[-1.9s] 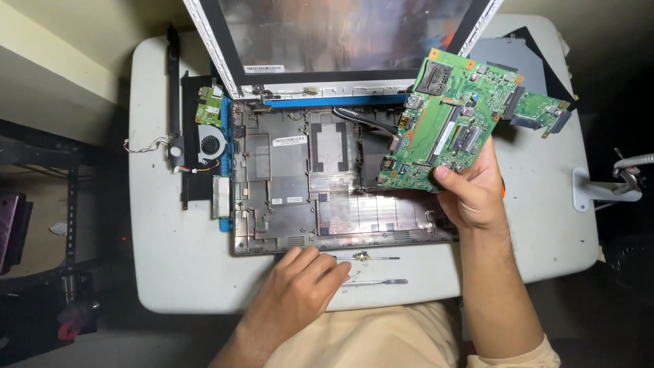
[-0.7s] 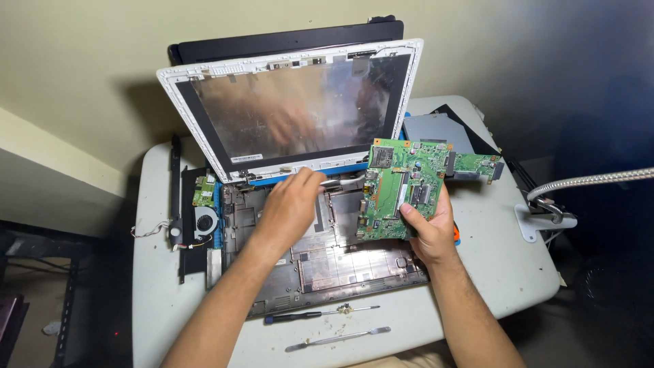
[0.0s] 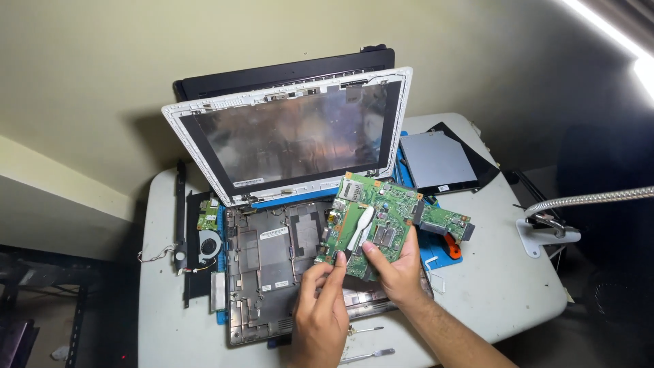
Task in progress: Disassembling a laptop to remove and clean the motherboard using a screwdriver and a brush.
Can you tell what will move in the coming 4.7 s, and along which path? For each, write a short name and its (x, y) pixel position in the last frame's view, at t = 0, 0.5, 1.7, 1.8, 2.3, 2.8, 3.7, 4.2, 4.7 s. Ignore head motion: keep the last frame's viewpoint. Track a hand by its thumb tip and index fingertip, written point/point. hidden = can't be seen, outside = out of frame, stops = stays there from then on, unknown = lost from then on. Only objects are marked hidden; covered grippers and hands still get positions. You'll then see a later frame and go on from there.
green laptop motherboard: (380, 223) (391, 213) (376, 228) (385, 216) (375, 228) (382, 217) (364, 232) (373, 226) (372, 226)
white and black toothbrush: (344, 258) (346, 269) (337, 259) (342, 268) (334, 256) (341, 266) (290, 247) (311, 278) (297, 284)
left hand: (337, 279)/(343, 258) (333, 291)/(343, 270) (331, 279)/(334, 257) (334, 289)/(341, 267) (326, 276)/(331, 253) (332, 287)/(339, 267) (257, 257)/(291, 246) (288, 292)/(310, 273) (270, 301)/(293, 281)
right hand: (367, 243)/(388, 214) (381, 229)/(405, 203) (361, 245)/(382, 221) (374, 232)/(396, 212) (360, 246)/(381, 222) (372, 234)/(394, 212) (356, 254)/(370, 219) (364, 247)/(382, 215) (362, 247)/(383, 212)

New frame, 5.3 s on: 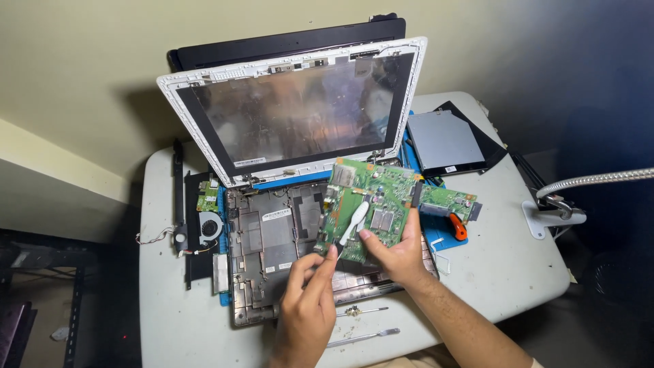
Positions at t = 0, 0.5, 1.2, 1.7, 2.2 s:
green laptop motherboard: (377, 212) (387, 201) (373, 211) (376, 215) (380, 208)
white and black toothbrush: (337, 252) (339, 260) (285, 240) (305, 255) (315, 265)
left hand: (328, 273)/(336, 251) (329, 279)/(336, 259) (274, 262)/(280, 243) (300, 278)/(302, 254) (303, 284)/(308, 267)
right hand: (365, 232)/(389, 200) (374, 220)/(400, 196) (364, 233)/(386, 197) (362, 238)/(401, 197) (366, 229)/(393, 195)

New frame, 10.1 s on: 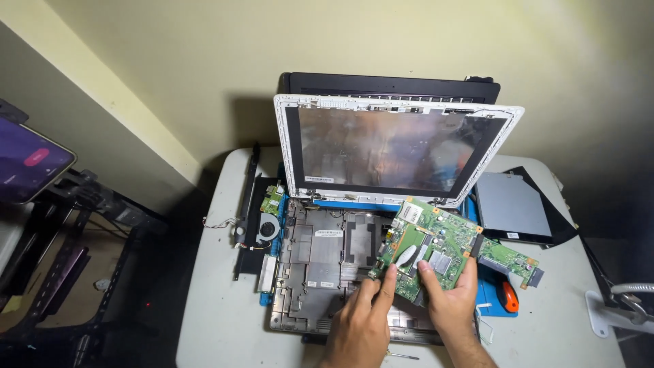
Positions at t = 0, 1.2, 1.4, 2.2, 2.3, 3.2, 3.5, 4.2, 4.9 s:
green laptop motherboard: (433, 250) (411, 251) (415, 253) (396, 268) (397, 268) (393, 279) (393, 279) (387, 282) (387, 288)
white and black toothbrush: (388, 276) (356, 250) (360, 272) (358, 235) (363, 245) (351, 245) (347, 243) (342, 228) (347, 239)
left hand: (377, 304)/(393, 268) (343, 257)/(378, 250) (343, 277)/(382, 268) (355, 242)/(374, 247) (361, 253)/(383, 264) (348, 256)/(375, 267) (343, 256)/(369, 264) (349, 247)/(366, 250) (348, 241)/(367, 247)
right hand: (423, 262)/(447, 245) (395, 278)/(422, 247) (399, 279)/(427, 247) (397, 305)/(400, 250) (397, 305)/(400, 249) (401, 314)/(397, 254) (402, 316)/(396, 256) (401, 319)/(393, 261) (398, 324)/(389, 266)

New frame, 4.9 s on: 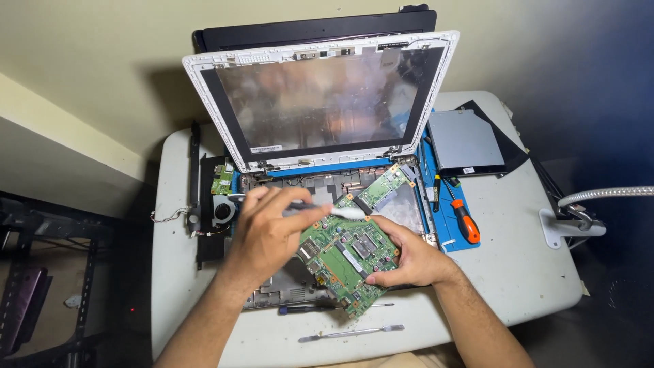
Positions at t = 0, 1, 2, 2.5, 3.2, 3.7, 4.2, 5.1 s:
green laptop motherboard: (353, 246) (353, 243) (360, 237) (358, 240) (372, 215) (390, 215) (383, 218) (395, 209)
white and black toothbrush: (300, 205) (291, 210) (305, 231) (292, 220) (293, 244) (327, 245) (325, 235) (329, 259)
left hand: (302, 207)/(323, 209) (299, 219)/(323, 217) (304, 240)/(332, 224) (294, 226)/(318, 213) (287, 249)/(308, 232) (327, 259)/(323, 226) (324, 247)/(325, 217) (329, 269)/(327, 237)
right hand: (368, 278)/(352, 224) (367, 272)/(355, 218) (369, 270)/(367, 209) (370, 269)/(371, 209) (379, 248)/(399, 194) (381, 232)/(400, 198) (376, 233)/(400, 193) (381, 222)/(404, 194)

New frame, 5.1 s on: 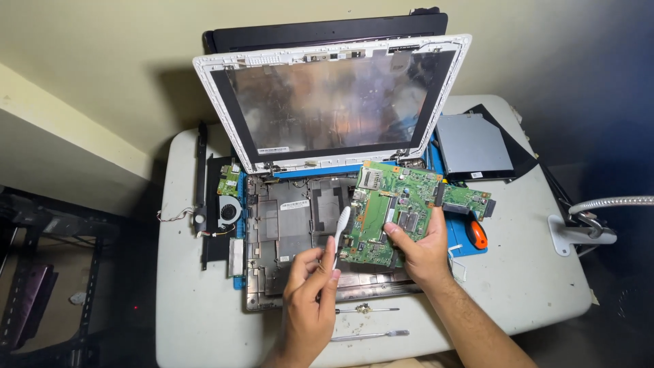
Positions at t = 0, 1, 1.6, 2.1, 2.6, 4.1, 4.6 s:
green laptop motherboard: (400, 213) (394, 212) (386, 223) (389, 215) (406, 209) (382, 221) (365, 238)
white and black toothbrush: (333, 263) (326, 267) (324, 263) (327, 268) (319, 271) (322, 267) (312, 257)
left hand: (332, 272)/(331, 241) (329, 278)/(326, 247) (326, 276)/(322, 245) (327, 280)/(326, 251) (324, 284)/(322, 253) (321, 277)/(317, 248) (315, 270)/(311, 241)
right hand: (386, 225)/(409, 198) (381, 228)/(406, 197) (378, 236)/(404, 201) (378, 230)/(404, 196) (392, 219)/(418, 195) (371, 240)/(394, 206) (362, 250)/(389, 222)

